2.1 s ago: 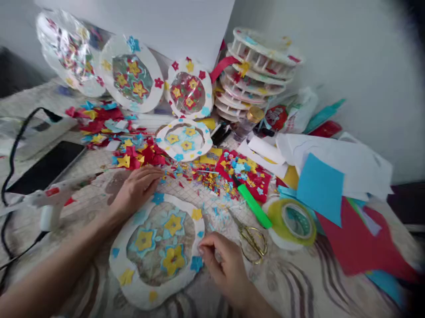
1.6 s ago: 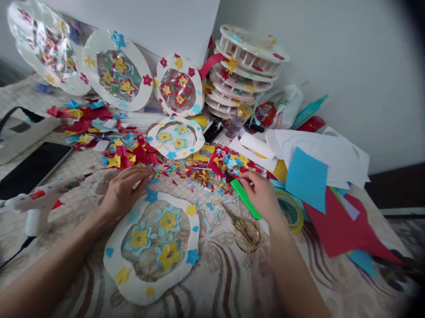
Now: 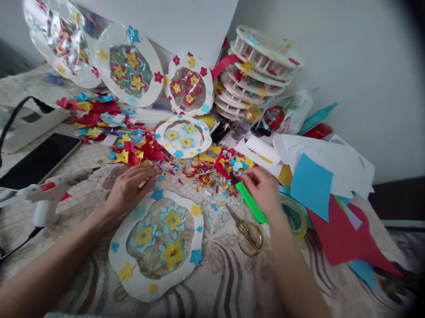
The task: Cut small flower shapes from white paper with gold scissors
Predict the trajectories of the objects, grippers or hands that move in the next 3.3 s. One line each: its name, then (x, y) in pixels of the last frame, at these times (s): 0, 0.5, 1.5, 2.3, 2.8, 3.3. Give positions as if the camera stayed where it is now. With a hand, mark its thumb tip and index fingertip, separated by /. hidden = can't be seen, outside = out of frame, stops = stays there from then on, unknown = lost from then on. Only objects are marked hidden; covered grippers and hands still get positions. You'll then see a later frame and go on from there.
left hand: (154, 180)/(159, 178) (155, 180)/(160, 178) (155, 181)/(160, 179) (157, 181)/(162, 180) (123, 224)/(134, 223) (34, 276)/(50, 265)
right hand: (245, 176)/(243, 177) (251, 187)/(247, 190) (246, 181)/(244, 183) (225, 192)/(229, 190) (218, 207)/(215, 204) (212, 212)/(212, 210)

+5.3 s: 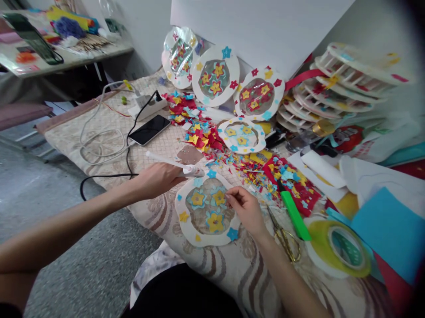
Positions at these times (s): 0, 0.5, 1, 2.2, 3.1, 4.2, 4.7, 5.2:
white hot glue gun: hidden hidden (182, 164) (157, 152) (173, 156) hidden hidden (201, 176)
right hand: (227, 196)/(226, 198) (218, 180)/(216, 182) (208, 176)/(204, 179) (212, 185)/(200, 177) (217, 183)/(208, 174) stops

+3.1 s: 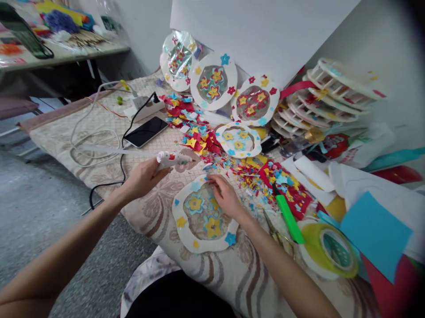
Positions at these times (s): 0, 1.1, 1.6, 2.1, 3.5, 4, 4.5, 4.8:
white hot glue gun: (171, 160) hidden hidden (199, 180) hidden hidden (183, 166) (173, 161)

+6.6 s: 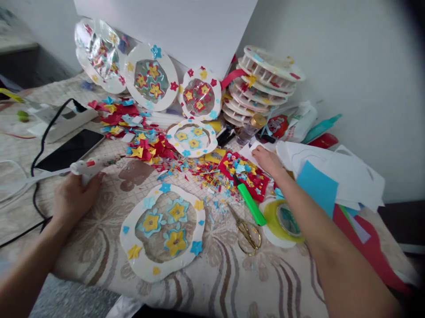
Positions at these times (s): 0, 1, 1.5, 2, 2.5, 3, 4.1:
white hot glue gun: (88, 169) hidden hidden (108, 203) (156, 196) (176, 194) (143, 181)
right hand: (255, 156)/(253, 158) (219, 201)/(220, 196) (214, 215)/(214, 214) (209, 217)/(209, 213) (209, 215)/(207, 213) (210, 215)/(208, 213) (193, 198)/(189, 200)

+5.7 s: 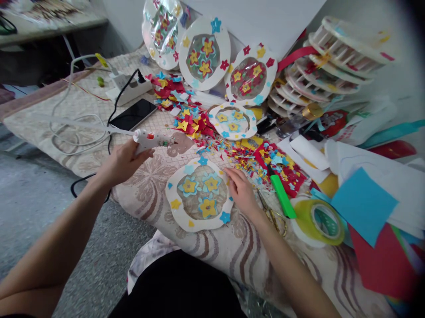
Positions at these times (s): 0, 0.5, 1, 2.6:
right hand: (233, 182)/(222, 168) (239, 180)/(230, 169) (239, 185)/(230, 176) (238, 182)/(231, 167)

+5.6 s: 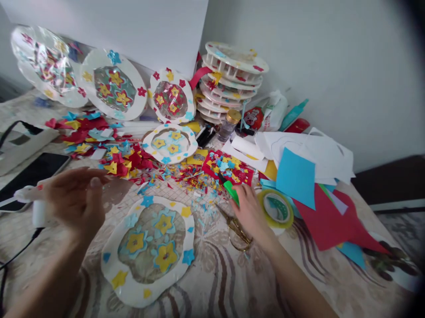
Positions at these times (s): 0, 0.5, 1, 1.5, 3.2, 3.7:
green stick lighter: (232, 192) (234, 199) (240, 208) stops
left hand: (104, 181)/(95, 169) (104, 181)/(91, 166) (109, 180)/(99, 168) (114, 179)/(105, 169) unknown
right hand: (232, 200)/(229, 192) (239, 207)/(235, 198) (227, 174)/(220, 176) (225, 176)/(221, 177) (228, 160)/(219, 161) (221, 160)/(219, 162)

